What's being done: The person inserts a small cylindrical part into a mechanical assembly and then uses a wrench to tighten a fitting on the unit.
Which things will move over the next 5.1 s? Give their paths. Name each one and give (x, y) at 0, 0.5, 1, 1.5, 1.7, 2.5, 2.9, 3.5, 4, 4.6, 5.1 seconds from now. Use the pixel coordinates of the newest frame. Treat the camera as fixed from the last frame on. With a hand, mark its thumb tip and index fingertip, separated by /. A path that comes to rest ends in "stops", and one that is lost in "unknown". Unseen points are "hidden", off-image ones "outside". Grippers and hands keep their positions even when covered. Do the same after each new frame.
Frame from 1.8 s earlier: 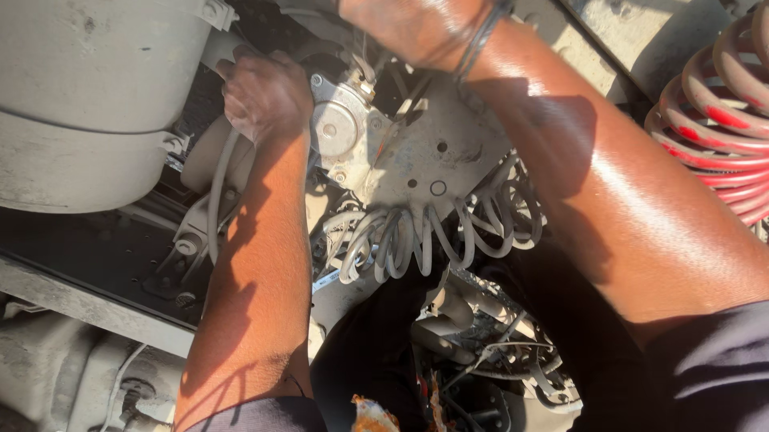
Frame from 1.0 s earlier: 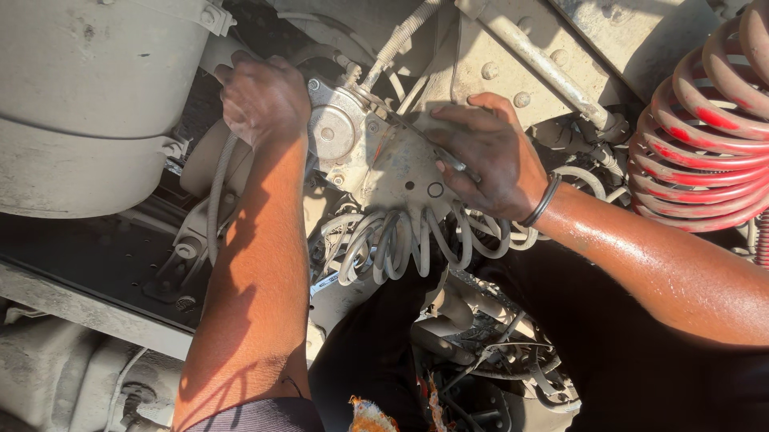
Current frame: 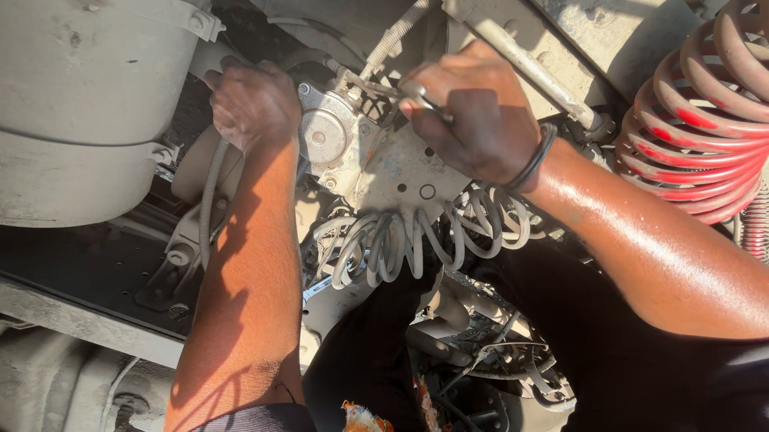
metal open-end wrench: (394, 95) (401, 127) (397, 122) (391, 115) (397, 129) (384, 108) (378, 97) (390, 128) stops
left hand: (260, 63)/(252, 87) (258, 63)/(254, 92) (259, 65)/(236, 75) (258, 65)/(241, 82) (259, 65)/(242, 83) (290, 71)/(227, 68) (255, 65)/(241, 83) (257, 67)/(245, 86) (273, 66)/(236, 68) (259, 66)/(245, 86) (260, 67)/(241, 83)
right hand: (403, 107)/(412, 103) (419, 154)/(417, 136) (307, 31)/(321, 34) (412, 144)/(409, 124) (424, 170)/(422, 148) (255, 58)/(272, 61) (396, 114)/(398, 101) (411, 160)/(411, 145) (277, 47)/(289, 40) (410, 160)/(408, 143) (421, 169)/(419, 151)

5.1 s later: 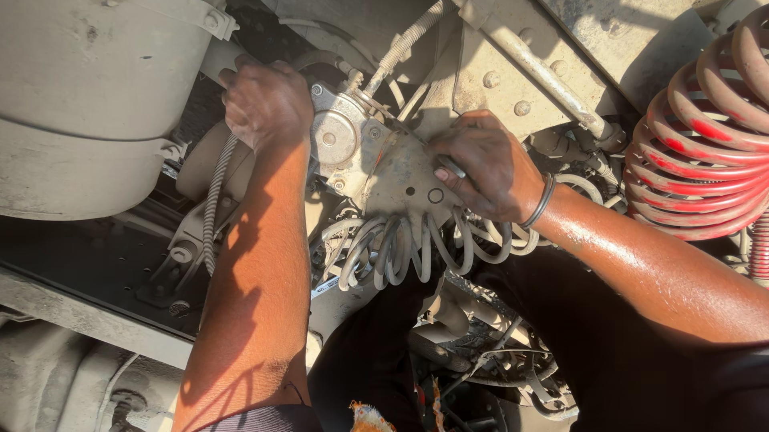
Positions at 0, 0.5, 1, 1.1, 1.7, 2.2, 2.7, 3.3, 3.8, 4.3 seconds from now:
metal open-end wrench: (406, 133) (396, 126) (402, 129) (404, 130) (412, 133) (415, 140) (443, 103) (421, 124) (399, 123) (388, 103)
left hand: (275, 64)/(254, 80) (274, 62)/(257, 82) (300, 69)/(254, 76) (304, 75)/(256, 76) (276, 61)/(256, 76) stops
right hand: (436, 172)/(435, 155) (413, 161)/(417, 150) (338, 81)/(342, 70) (329, 69)/(338, 61) (437, 166)/(436, 149) (439, 178)/(440, 161) (469, 158)/(456, 134) (467, 166)/(461, 138) (434, 174)/(429, 142) (382, 111)/(385, 105)

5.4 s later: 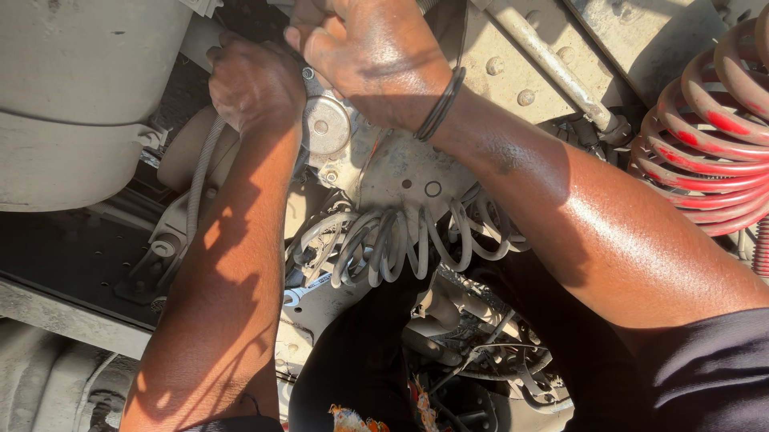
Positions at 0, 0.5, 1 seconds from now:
left hand: (264, 41)/(237, 52) (292, 73)/(235, 48) (259, 39)/(233, 45)
right hand: (309, 36)/(318, 49) (275, 39)/(274, 31) outside

